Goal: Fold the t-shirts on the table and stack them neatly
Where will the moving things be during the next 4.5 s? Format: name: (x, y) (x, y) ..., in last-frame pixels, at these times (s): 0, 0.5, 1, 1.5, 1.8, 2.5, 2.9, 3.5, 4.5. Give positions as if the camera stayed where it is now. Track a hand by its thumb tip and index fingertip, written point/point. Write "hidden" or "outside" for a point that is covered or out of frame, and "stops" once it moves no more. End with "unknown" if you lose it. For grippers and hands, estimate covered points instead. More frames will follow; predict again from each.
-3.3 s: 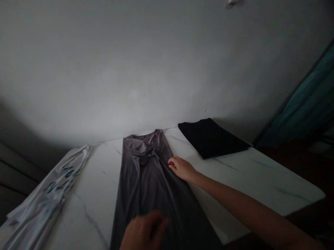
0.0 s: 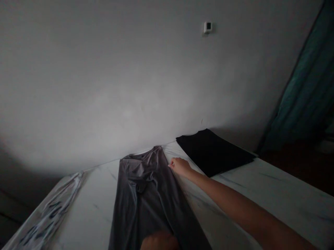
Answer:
gray t-shirt: (151, 207) (150, 209) (151, 211) (149, 211) (149, 203) (151, 187) (151, 190) stops
right hand: (170, 165)/(172, 165) (162, 155)/(163, 158) (162, 156)/(164, 157) (162, 156)/(163, 157) (158, 156)/(157, 155) (156, 149)/(155, 151) (155, 148)/(155, 150) (160, 153)/(160, 149) (178, 191)/(180, 191)

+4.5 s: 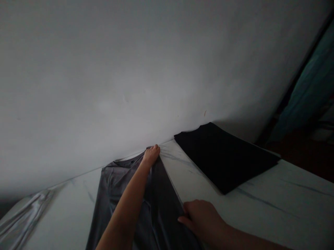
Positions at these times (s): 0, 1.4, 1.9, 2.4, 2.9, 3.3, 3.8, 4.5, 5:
gray t-shirt: (146, 215) (144, 245) (143, 237) (143, 240) (145, 235) (143, 220) (142, 222) (143, 217) (143, 221)
left hand: (157, 151)/(159, 152) (142, 194)/(139, 187) (137, 194)/(133, 195) (125, 199)/(126, 192) (131, 199)/(130, 200) (129, 199)/(131, 202) (130, 201)/(133, 208) (121, 182)/(120, 185) (116, 185)/(116, 186)
right hand: (181, 218)/(184, 216) (149, 191)/(148, 179) (149, 192)/(147, 179) (148, 191)/(149, 177) (152, 172)/(151, 168) (146, 157)/(144, 157) (144, 155)/(141, 155) (154, 149)/(153, 149) (151, 149)/(151, 152)

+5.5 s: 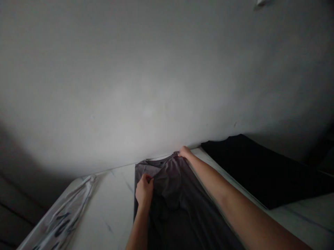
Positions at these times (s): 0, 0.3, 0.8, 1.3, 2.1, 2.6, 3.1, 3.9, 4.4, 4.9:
gray t-shirt: (176, 219) (177, 221) (176, 229) (177, 234) (177, 235) (177, 234) (178, 232) (176, 232) (176, 230) (175, 221)
left hand: (151, 179)/(151, 179) (150, 178)/(150, 178) (150, 181)/(151, 176) (151, 180)/(154, 176) (151, 177)/(153, 175) (149, 182)/(152, 174) (147, 181)/(152, 173) (148, 182)/(154, 178) (146, 182)/(153, 183) (183, 202)/(187, 203)
right hand: (176, 153)/(178, 150) (178, 152)/(178, 150) (169, 205)/(165, 194) (176, 204)/(173, 206) (179, 202)/(174, 203) (181, 203)/(173, 203) (182, 208)/(173, 208) (173, 215)/(169, 213) (171, 185)/(168, 187) (171, 159)/(168, 161)

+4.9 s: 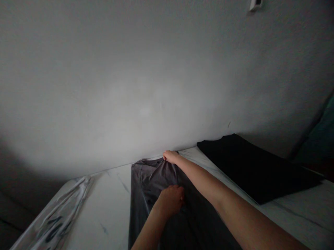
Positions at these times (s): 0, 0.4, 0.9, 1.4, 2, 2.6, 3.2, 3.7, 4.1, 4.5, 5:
gray t-shirt: (172, 221) (171, 215) (171, 216) (174, 224) outside outside outside outside outside outside (184, 249)
left hand: (180, 202)/(184, 202) (160, 175)/(161, 175) (150, 177)/(147, 177) (184, 188)/(185, 175) (180, 216)/(193, 214) (178, 207)/(184, 202) outside outside outside (208, 220)/(205, 205) (200, 200)/(204, 186)
right hand: (168, 159)/(165, 161) (169, 159)/(165, 159) (177, 167)/(174, 161) (194, 215)/(188, 190) outside outside outside (184, 212)/(184, 210) (190, 212)/(185, 209) outside outside/(202, 212)

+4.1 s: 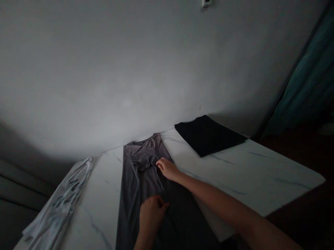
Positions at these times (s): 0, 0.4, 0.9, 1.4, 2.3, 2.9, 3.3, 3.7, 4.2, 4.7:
gray t-shirt: (154, 189) (153, 186) (152, 183) (153, 190) (155, 199) (154, 192) (153, 190) stops
left hand: (163, 204)/(163, 208) (166, 167)/(167, 161) (167, 161)/(171, 152) (168, 172)/(169, 165) outside outside outside unknown
right hand: (158, 166)/(156, 166) (164, 236)/(152, 214) (166, 183)/(164, 164) (194, 235)/(187, 234) outside (186, 232)/(182, 232) (179, 191)/(173, 178) (163, 183)/(156, 177) (157, 179)/(152, 171) (157, 179)/(153, 170)

